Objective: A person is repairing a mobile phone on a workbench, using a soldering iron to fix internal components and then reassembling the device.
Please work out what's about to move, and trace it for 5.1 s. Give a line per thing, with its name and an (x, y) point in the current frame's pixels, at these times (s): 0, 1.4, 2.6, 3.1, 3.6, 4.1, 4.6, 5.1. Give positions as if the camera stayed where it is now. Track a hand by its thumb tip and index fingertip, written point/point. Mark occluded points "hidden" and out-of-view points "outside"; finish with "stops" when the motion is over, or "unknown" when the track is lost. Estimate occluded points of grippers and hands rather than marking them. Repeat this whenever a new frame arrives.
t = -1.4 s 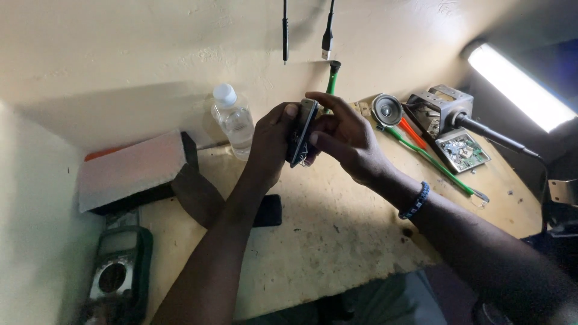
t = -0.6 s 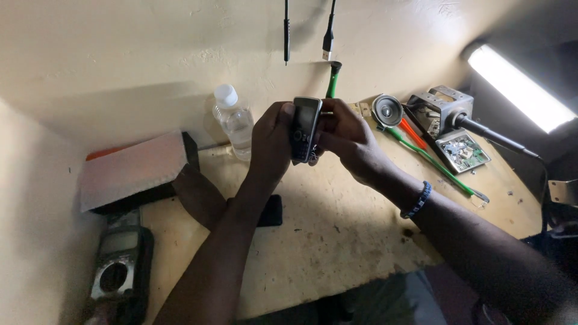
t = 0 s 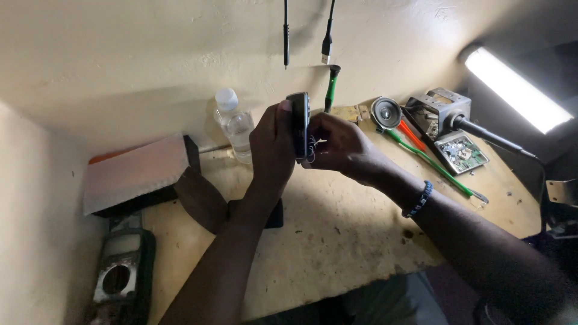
small black keypad phone with open back: (300, 126) (332, 178) stops
silver phone battery with white wires: (312, 147) (309, 153) (294, 145) (297, 137) (305, 140) (300, 153) (296, 163) (297, 163)
black corded soldering iron: (481, 133) (481, 133) (481, 133) (481, 133) (481, 133) (484, 136) (494, 144) (484, 139)
left hand: (286, 104)/(295, 111) (327, 157)/(320, 160) (310, 157)/(309, 160) (321, 143)/(314, 154) (336, 145)/(337, 147) (323, 170)/(323, 158) (321, 181)/(322, 175) (321, 179)/(320, 174)
right hand: (304, 162)/(304, 136) (332, 162)/(318, 150) (331, 111)/(327, 119) (407, 73)/(384, 98) (497, 140)/(473, 147) (511, 130)/(490, 131) (516, 142)/(505, 139) (534, 147)/(495, 139)

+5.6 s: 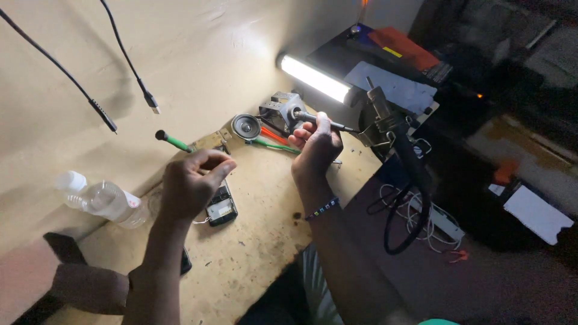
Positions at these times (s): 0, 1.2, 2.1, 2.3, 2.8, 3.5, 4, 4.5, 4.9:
black corded soldering iron: (318, 121) hidden (325, 118) (336, 126) (279, 108) (235, 115) (238, 124) (235, 134) (227, 150)
left hand: (233, 162)/(231, 157) (348, 131)/(360, 128) (361, 132)/(363, 128) (313, 113)/(315, 103) (195, 171)/(192, 171) (181, 168)/(183, 166) (186, 187)/(186, 181) (196, 208)/(193, 190) (202, 225)/(203, 218)
right hand: (322, 116)/(315, 119) (338, 116)/(330, 120) (333, 117)/(329, 121) (330, 117)/(327, 120) (284, 92)/(280, 101) (224, 107)/(225, 111) (228, 113)/(227, 117) (223, 126)/(223, 131) (213, 148)/(212, 150)

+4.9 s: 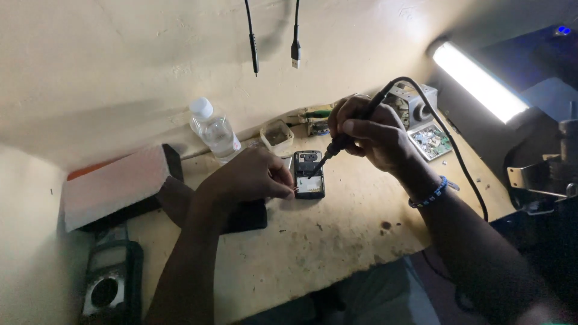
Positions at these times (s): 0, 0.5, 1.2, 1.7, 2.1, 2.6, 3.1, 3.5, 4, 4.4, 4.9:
black corded soldering iron: (350, 132) (338, 146) (337, 151) (337, 154) (341, 150) (339, 153) (339, 156) (345, 148) (350, 143) (353, 131) (362, 121)
left hand: (293, 197)/(294, 189) (298, 195)/(300, 191) (301, 193)/(299, 192) (301, 191)/(298, 193) (297, 191)/(297, 191) (299, 191)/(295, 191) (301, 188)/(295, 192) (297, 192)/(292, 192) (288, 201)/(288, 202) (285, 186)/(289, 170) (282, 183)/(286, 160)
right hand: (344, 125)/(339, 126) (333, 151)/(328, 147) (333, 160)/(328, 151) (336, 164)/(329, 159) (345, 161)/(338, 152) (340, 164)/(331, 157) (340, 165)/(333, 161) (351, 157)/(343, 150) (353, 150)/(348, 141) (358, 135)/(350, 127) (369, 116)/(362, 108)

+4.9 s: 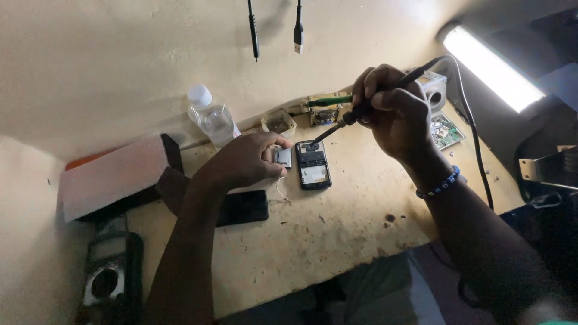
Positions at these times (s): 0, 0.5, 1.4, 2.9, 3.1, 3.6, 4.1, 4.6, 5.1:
black corded soldering iron: (368, 108) (379, 65) (408, 52) (415, 54) (414, 54) (414, 53) (413, 54) (418, 56) (442, 58)
green screwdriver with black cap: (330, 101) (330, 101) (330, 101) (317, 97) (330, 101) stops
left hand: (283, 173)/(288, 150) (302, 169)/(302, 138) (340, 124)/(325, 86) (322, 120)/(305, 101) (322, 114)/(303, 101) (326, 113)/(304, 107) (295, 123)/(294, 121) (286, 152)/(282, 150) (292, 148)/(290, 154)
right hand: (376, 103)/(368, 94) (412, 48)/(384, 59) (435, 36)/(422, 50) (435, 43)/(431, 54) (433, 44)/(428, 56) (433, 43)/(433, 51) (440, 41)/(430, 55) (447, 44)/(434, 54) (472, 44)/(456, 61)

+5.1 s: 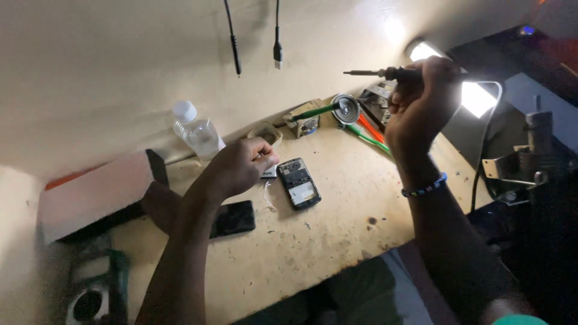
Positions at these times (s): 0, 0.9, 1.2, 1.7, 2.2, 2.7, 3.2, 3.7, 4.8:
black corded soldering iron: (405, 74) (461, 114) (423, 99) (437, 143) (461, 138) (433, 113) (425, 117) stops
left hand: (276, 159)/(274, 165) (285, 156)/(286, 160) (285, 156)/(284, 159) (285, 154)/(286, 158) (286, 154)/(287, 158) (284, 154)/(286, 161) (296, 159)/(296, 161) (305, 161)/(306, 159) (274, 178)/(279, 170)
right hand: (429, 61)/(418, 76) (431, 95)/(437, 100) (423, 89)/(418, 90) (446, 139)/(443, 140) (455, 130)/(457, 127) (411, 118)/(423, 105) (400, 120)/(408, 110) (324, 139)/(323, 139) (298, 155)/(296, 157)

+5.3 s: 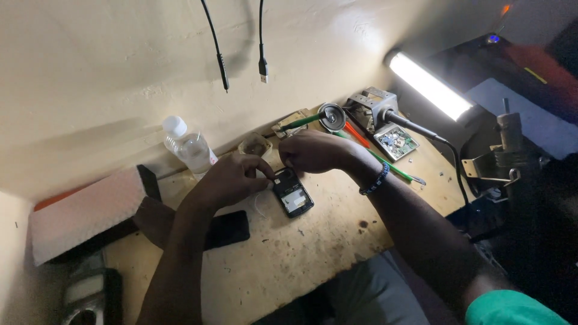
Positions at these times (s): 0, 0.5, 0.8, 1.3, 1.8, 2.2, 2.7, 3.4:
left hand: (267, 185)/(274, 178) (273, 179)/(276, 175) (277, 180)/(277, 171) (282, 171)/(282, 173) (310, 137)/(311, 139) (369, 120)/(368, 123) (414, 124)/(388, 122) (395, 138)/(397, 139)
right hand: (288, 162)/(288, 165) (290, 160)/(290, 165) (290, 160)/(290, 165) (297, 160)/(292, 165) (303, 151)/(302, 157) (390, 126)/(381, 123) (433, 115)/(410, 122) (431, 134)/(411, 138)

